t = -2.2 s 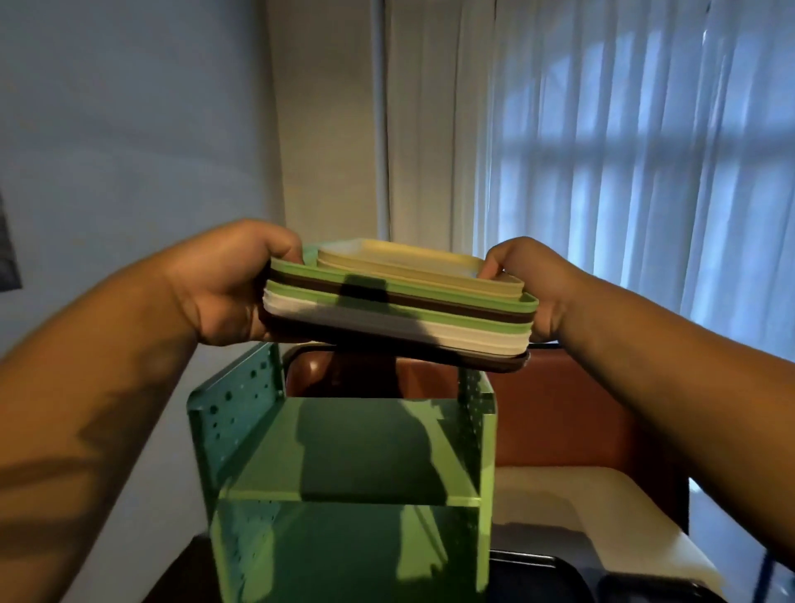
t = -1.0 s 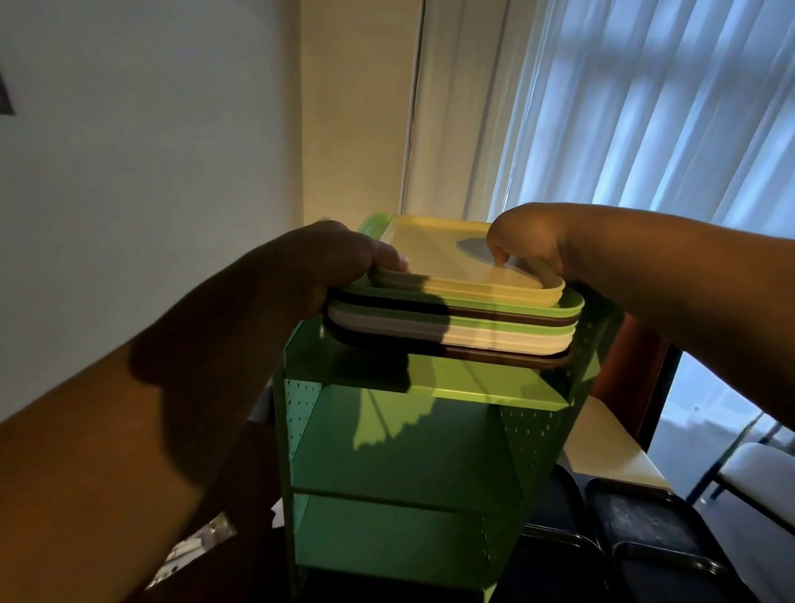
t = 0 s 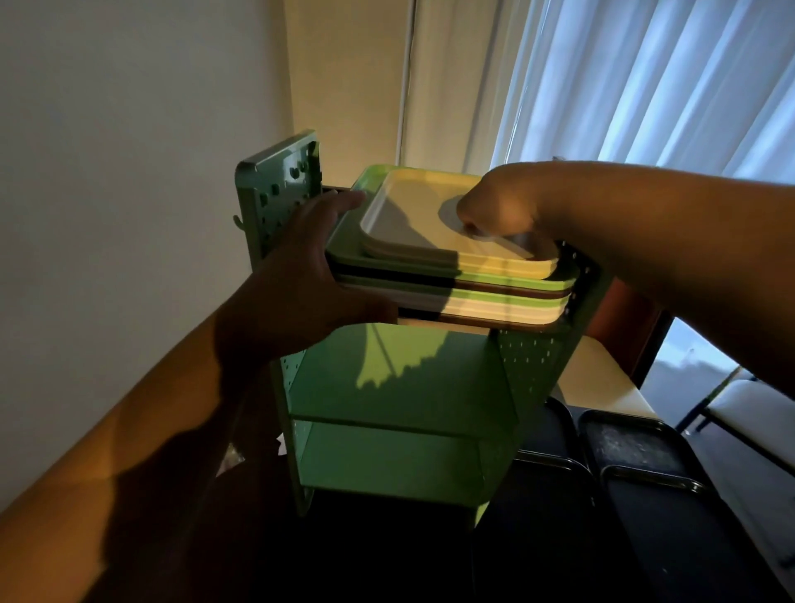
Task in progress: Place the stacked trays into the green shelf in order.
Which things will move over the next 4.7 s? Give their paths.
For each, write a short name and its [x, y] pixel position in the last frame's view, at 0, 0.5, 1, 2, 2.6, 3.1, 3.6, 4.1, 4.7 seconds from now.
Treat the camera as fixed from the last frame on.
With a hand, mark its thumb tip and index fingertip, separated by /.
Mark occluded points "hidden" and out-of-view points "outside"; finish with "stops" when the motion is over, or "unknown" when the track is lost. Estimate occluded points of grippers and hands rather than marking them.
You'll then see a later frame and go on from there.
black tray: [681, 535] [681, 535] [681, 535] [681, 535] [775, 587] [733, 498] [721, 485] [778, 498] [603, 560]
left hand: [403, 312]/[370, 198] [407, 294]/[384, 209] [462, 142]/[465, 86] [704, 526]/[669, 493] [693, 576]/[631, 545] [649, 478]/[616, 473] [670, 499]/[618, 470] [649, 496]/[620, 489] [513, 559]/[490, 546]
right hand: [469, 215]/[482, 229] [473, 232]/[479, 240] [485, 152]/[501, 138] [773, 485]/[758, 474] outside [751, 541]/[743, 536] [728, 519]/[735, 527] [788, 515]/[773, 531] [655, 563]/[639, 580]

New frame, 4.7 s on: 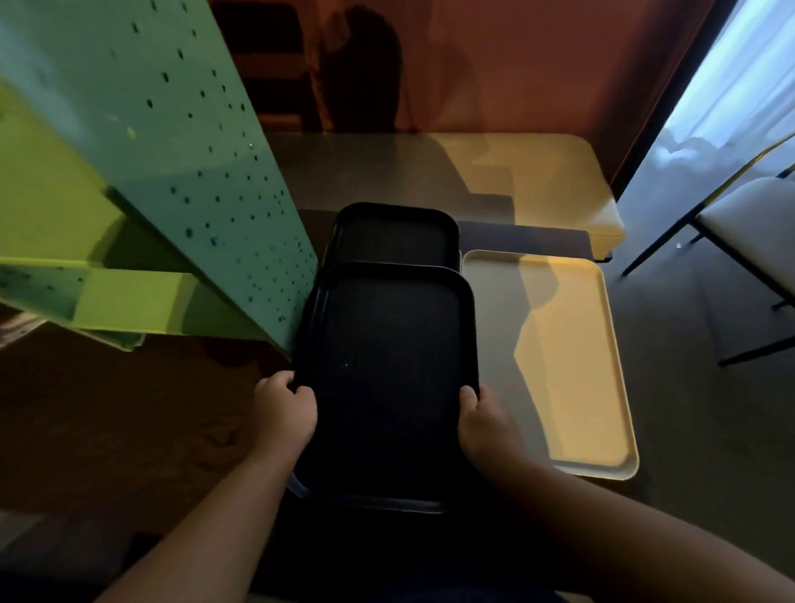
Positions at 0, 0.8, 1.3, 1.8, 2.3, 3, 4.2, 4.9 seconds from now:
black tray: [388, 385] [352, 376] [366, 367] [384, 270] [380, 272] [383, 275] [443, 256] [591, 195]
left hand: [300, 385]/[296, 372] [287, 396]/[280, 383] [324, 393]/[281, 373] [351, 314]/[312, 284] [348, 319]/[318, 295] [354, 309]/[328, 296] [425, 285]/[406, 247] [435, 244]/[438, 148]
right hand: [468, 383]/[456, 397] [450, 403]/[454, 394] [458, 370]/[458, 389] [463, 291]/[462, 307] [449, 311]/[455, 307] [445, 313]/[451, 321] [506, 275]/[503, 272] outside/[638, 5]

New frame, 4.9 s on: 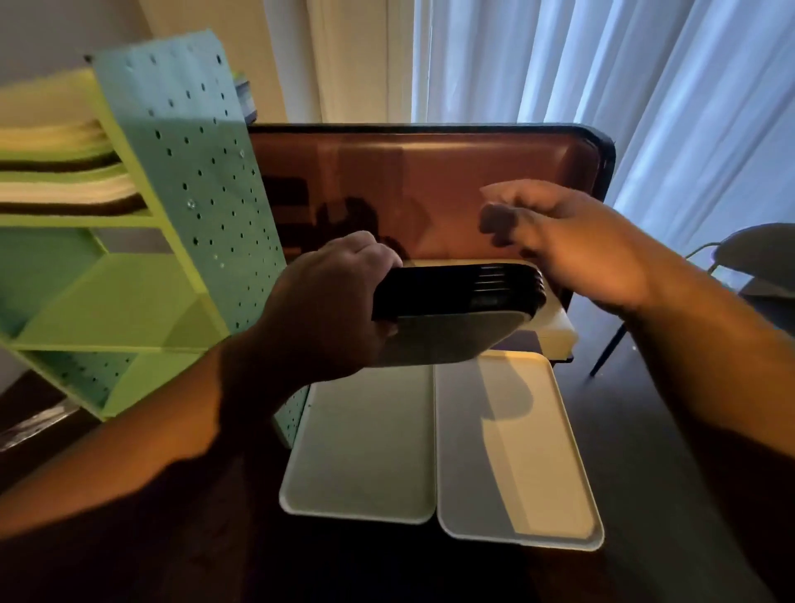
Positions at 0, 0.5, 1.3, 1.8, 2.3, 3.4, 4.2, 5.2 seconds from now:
black tray: [447, 288] [184, 323] outside outside [27, 294] [170, 333] stops
cream white tray: [512, 448] [512, 448] [512, 448] [512, 448] [512, 448] [512, 448] [502, 441] [421, 416]
left hand: [395, 320]/[394, 272] [123, 271]/[128, 145] outside unknown
right hand: [475, 213]/[464, 221] outside/[80, 175] outside outside outside [335, 412]/[339, 387] [578, 489]/[580, 496] [492, 438]/[485, 455]

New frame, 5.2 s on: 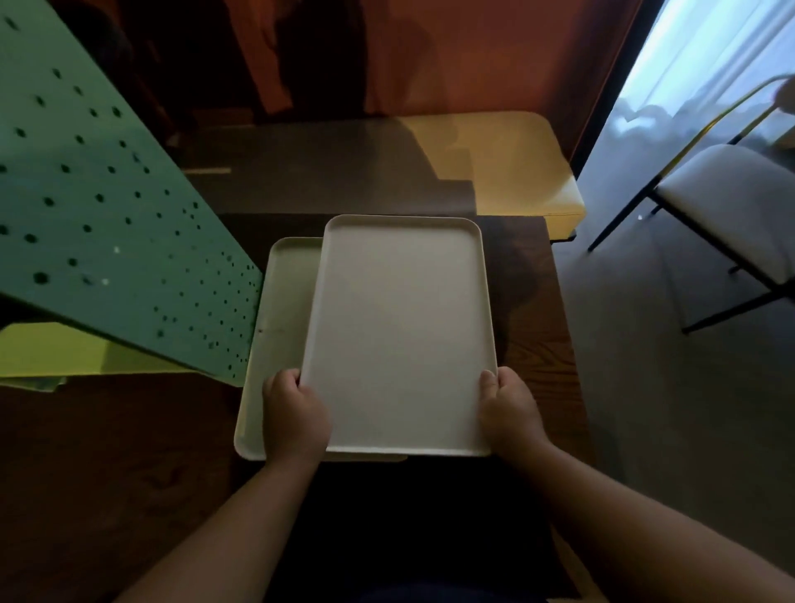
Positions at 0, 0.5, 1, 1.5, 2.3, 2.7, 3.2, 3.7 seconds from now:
cream white tray: [400, 336] [329, 349] [327, 347] [337, 350] [341, 345] [337, 347] [326, 341] [182, 370]
left hand: [298, 383]/[305, 378] [235, 397]/[241, 393] [242, 402]/[248, 392] [250, 404]/[264, 408] [255, 398]/[264, 392] [251, 402]/[259, 391] [233, 372]/[249, 384] [153, 371]/[155, 324]
right hand: [486, 367]/[477, 385] [415, 382]/[407, 387] [408, 412]/[400, 379] [430, 409]/[432, 402] [425, 399]/[427, 393] [381, 396]/[404, 357] [362, 415]/[346, 383] [241, 337]/[218, 312]

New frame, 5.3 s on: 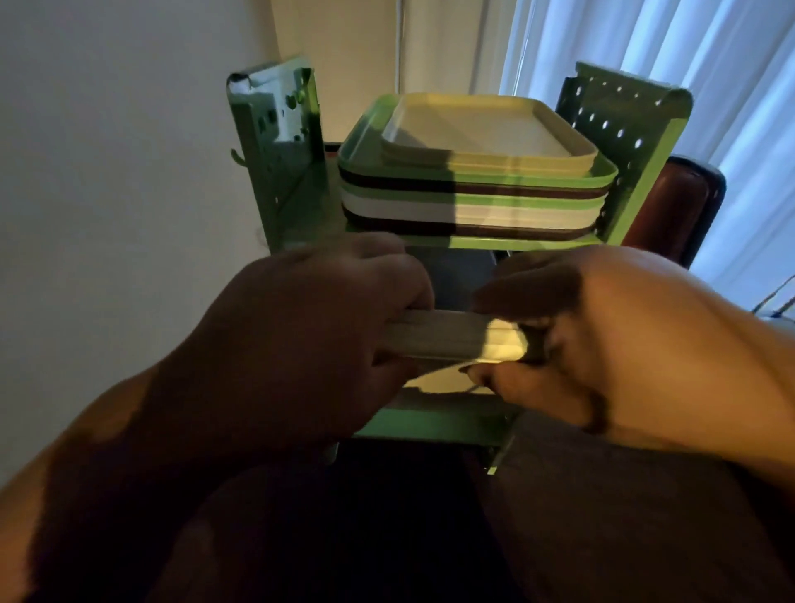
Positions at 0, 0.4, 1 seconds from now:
cream white tray: [450, 338] [419, 416] [416, 416]
left hand: [435, 366]/[427, 328] [402, 484]/[403, 459] [405, 463]/[405, 445]

